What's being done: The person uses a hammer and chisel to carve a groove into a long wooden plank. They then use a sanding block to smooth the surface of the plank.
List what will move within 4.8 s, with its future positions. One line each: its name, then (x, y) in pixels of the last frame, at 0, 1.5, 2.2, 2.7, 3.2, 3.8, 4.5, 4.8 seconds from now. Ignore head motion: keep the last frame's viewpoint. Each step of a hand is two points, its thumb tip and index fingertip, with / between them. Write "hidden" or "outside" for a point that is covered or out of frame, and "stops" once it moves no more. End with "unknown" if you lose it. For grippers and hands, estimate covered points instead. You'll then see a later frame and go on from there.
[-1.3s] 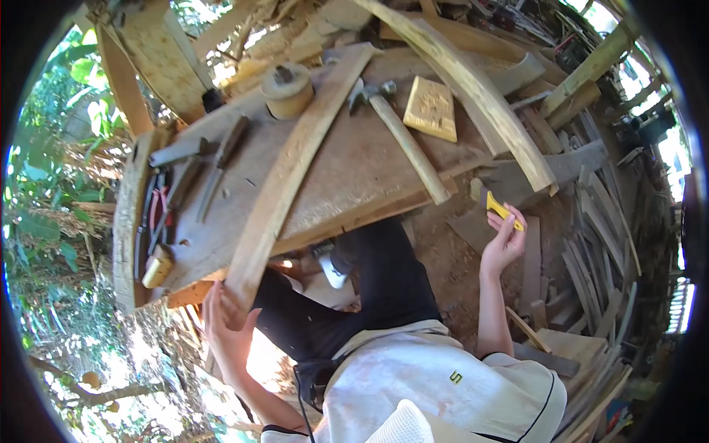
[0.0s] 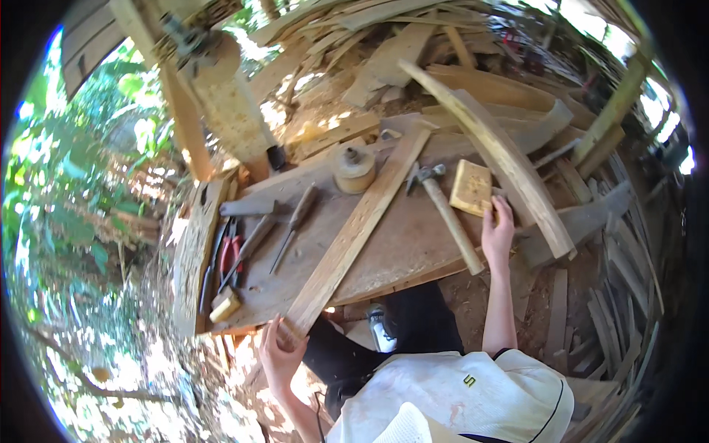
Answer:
wooden-handled chisel: (292, 227) (292, 227) (285, 239) (373, 256) (398, 233) (411, 220) (408, 226) (414, 228)
claw hammer with wooden handle: (445, 210) (445, 210) (445, 210) (440, 207) (435, 204) (500, 236) (493, 253) (494, 258)
left hand: (301, 341)/(276, 317) (285, 245)/(270, 235) (324, 188)/(315, 178) (433, 285)/(426, 274) (450, 255)/(426, 247) (452, 234)/(438, 228) (438, 252)/(434, 239) (451, 248)/(443, 239)
right hand: (487, 209)/(494, 194) (416, 231)/(416, 224) (412, 233)/(412, 229) (448, 235)/(460, 218) (449, 234)/(457, 226) (481, 254)/(476, 251) (481, 269)/(478, 257) (482, 273)/(478, 266)

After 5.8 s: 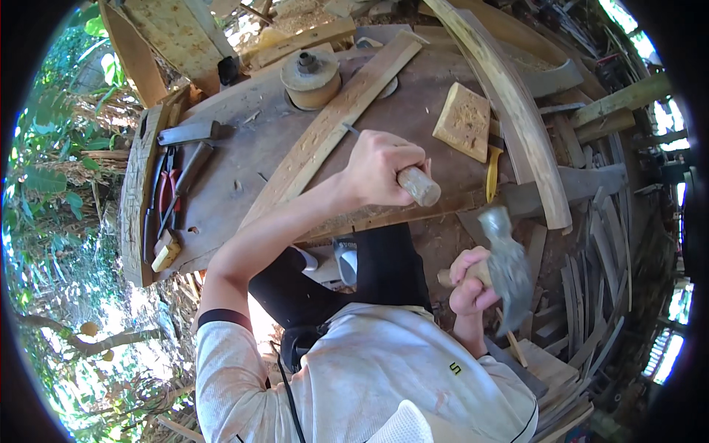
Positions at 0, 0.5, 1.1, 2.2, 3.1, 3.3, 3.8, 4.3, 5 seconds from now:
claw hammer with wooden handle: (487, 271) (477, 281) (452, 270) (459, 293) (460, 260) (457, 260) (456, 259) (444, 298) (431, 283)
left hand: (424, 166)/(405, 172) (426, 181)/(413, 180) (419, 207)/(418, 200) (418, 208)/(415, 198) (426, 191)/(413, 185) (413, 154)/(393, 161) (403, 212)/(397, 198) (403, 209)/(402, 197) (407, 205)/(398, 193)
right hand: (467, 285)/(467, 261) (449, 275)/(450, 267) (438, 284)/(440, 272) (432, 278)/(428, 281) (446, 260)/(439, 261) (445, 259)/(437, 262) (443, 263)/(438, 263) (427, 279)/(426, 283) (407, 275)/(411, 272)

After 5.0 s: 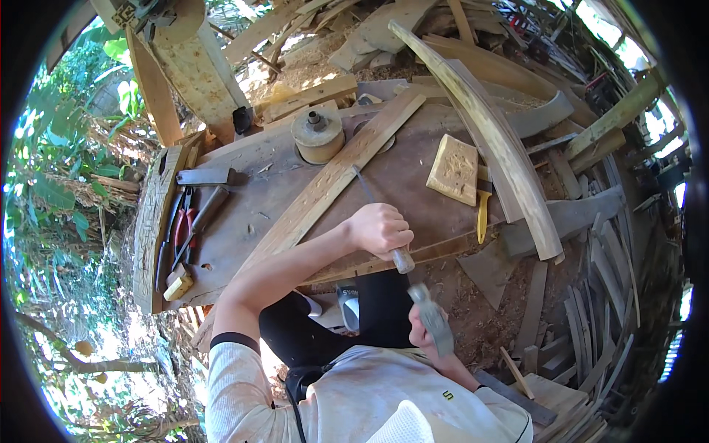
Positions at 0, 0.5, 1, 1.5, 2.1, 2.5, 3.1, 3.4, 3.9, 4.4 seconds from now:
wooden-handled chisel: (380, 217) (379, 216) (324, 163) (361, 202) (371, 215) (371, 216) (373, 217) (371, 215) (376, 214) (348, 188)
claw hammer with wooden handle: (429, 321) (430, 306) (429, 300) (435, 296) (437, 337) (418, 310) (430, 326) (411, 312) (421, 325) (432, 305)
left hand: (404, 250)/(394, 240) (403, 251)/(395, 239) (337, 151)/(330, 166) (386, 213)/(371, 217) (388, 257)/(387, 239) (391, 256)/(385, 240) (393, 256)/(385, 242) (394, 254)/(386, 240) (398, 252)/(391, 238) (367, 190)/(356, 200)
right hand: (406, 315)/(409, 312) (416, 308)/(415, 310) (416, 303)/(413, 305) (423, 301)/(417, 303) (416, 324)/(419, 322) (412, 317)/(412, 322) (404, 313)/(408, 309) (402, 317)/(405, 310) (402, 314)/(407, 313) (412, 306)/(411, 304)

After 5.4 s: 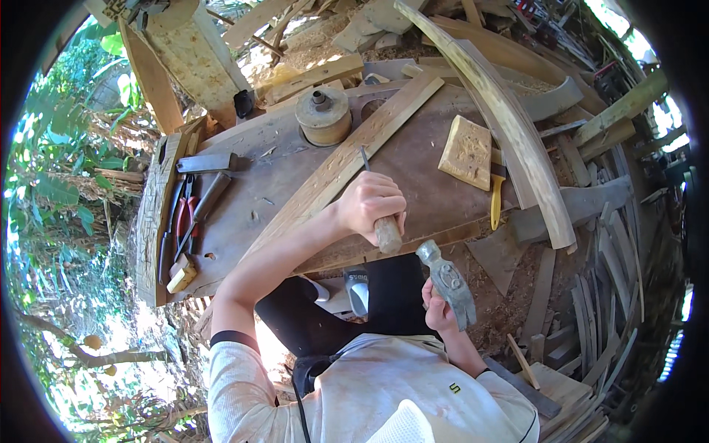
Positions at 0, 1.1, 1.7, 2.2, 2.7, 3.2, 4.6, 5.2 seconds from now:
wooden-handled chisel: (374, 195) (387, 184) (386, 186) (386, 186) (365, 176) (361, 139) (390, 182) (392, 182)
claw hammer with wooden handle: (443, 290) (444, 309) (443, 295) (445, 298) (451, 280) (443, 278) (443, 286) (461, 297)
left hand: (401, 222)/(388, 216) (408, 224)/(403, 209) (409, 228)/(402, 210) (411, 226)/(402, 211) (387, 183)/(373, 187) (384, 145)/(368, 148) (415, 222)/(411, 205) (419, 218)/(412, 205)
right hand: (423, 293)/(421, 290) (420, 298)/(424, 300) (420, 295)/(421, 297) (426, 291)/(423, 296) (438, 282)/(432, 286) (432, 283)/(426, 286) (433, 292)/(434, 294) (435, 283)/(432, 289)

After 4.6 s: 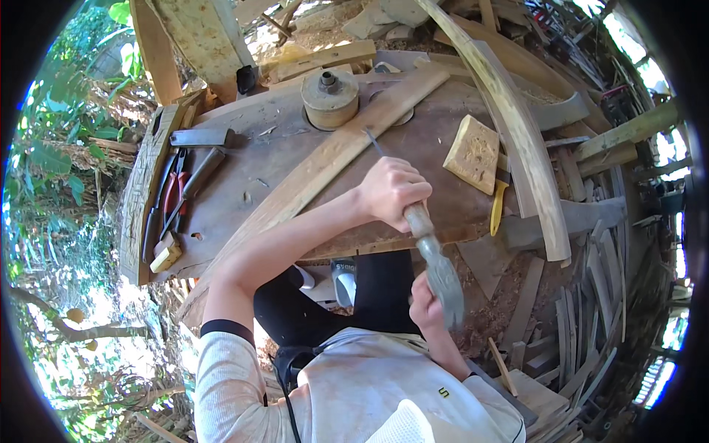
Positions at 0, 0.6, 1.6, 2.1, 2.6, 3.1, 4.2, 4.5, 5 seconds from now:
wooden-handled chisel: (393, 176) (396, 176) (352, 112) (394, 177) (394, 176) (392, 178) (353, 126) (386, 160) (393, 168)
claw hammer with wooden handle: (436, 288) (452, 300) (447, 270) (475, 323) (439, 278) (439, 283) (450, 273) (454, 276) (454, 280)
left hand: (415, 219)/(413, 202) (419, 216)/(414, 202) (379, 112)/(365, 117) (414, 211)/(411, 197) (415, 212)/(410, 198) (415, 213)/(410, 199) (379, 123)/(364, 127) (412, 176)/(398, 172) (413, 203)/(408, 189)
right hand: (426, 293)/(426, 295) (427, 283)/(424, 289) (441, 273)/(428, 280) (464, 349)/(457, 305) (426, 294)/(427, 286) (430, 286)/(423, 294) (443, 274)/(430, 282) (448, 283)/(433, 278) (438, 284)/(432, 288)

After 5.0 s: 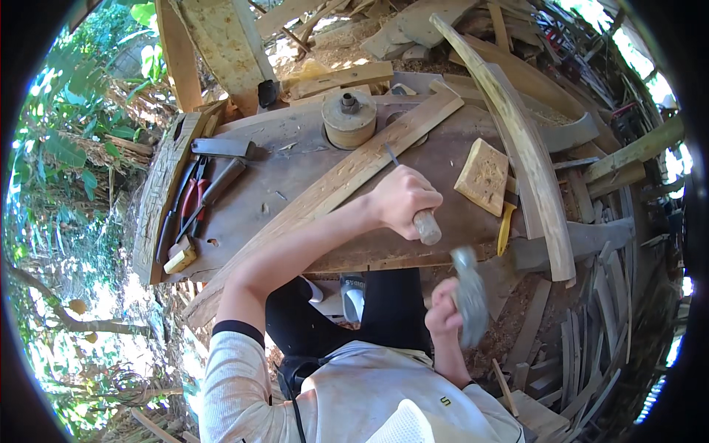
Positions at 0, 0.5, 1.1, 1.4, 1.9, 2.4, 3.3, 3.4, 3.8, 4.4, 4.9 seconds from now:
wooden-handled chisel: (408, 187) (409, 186) (412, 184) (396, 197) (382, 146) (403, 188) (404, 184) (403, 186) (404, 187) (391, 167) (401, 183)
claw hammer with wooden handle: (461, 298) (455, 300) (452, 286) (467, 287) (464, 287) (462, 285) (454, 301) (443, 293) (444, 308) (444, 291) (459, 290)
left hand: (425, 222)/(421, 209) (430, 220)/(423, 208) (434, 216)/(425, 206) (415, 229)/(410, 217) (403, 153)/(389, 154) (419, 220)/(416, 211) (422, 217)/(415, 204) (420, 216)/(414, 203) (425, 216)/(415, 205) (413, 174)/(401, 176) (422, 205)/(412, 198)
right hand: (446, 301)/(440, 305) (433, 296)/(432, 302) (439, 291)/(434, 293) (458, 288)/(448, 292) (459, 289)/(444, 294) (457, 291)/(442, 290) (427, 291)/(425, 291) (421, 285)/(420, 287) (421, 290)/(418, 290) (429, 292)/(425, 297) (448, 294)/(438, 293)

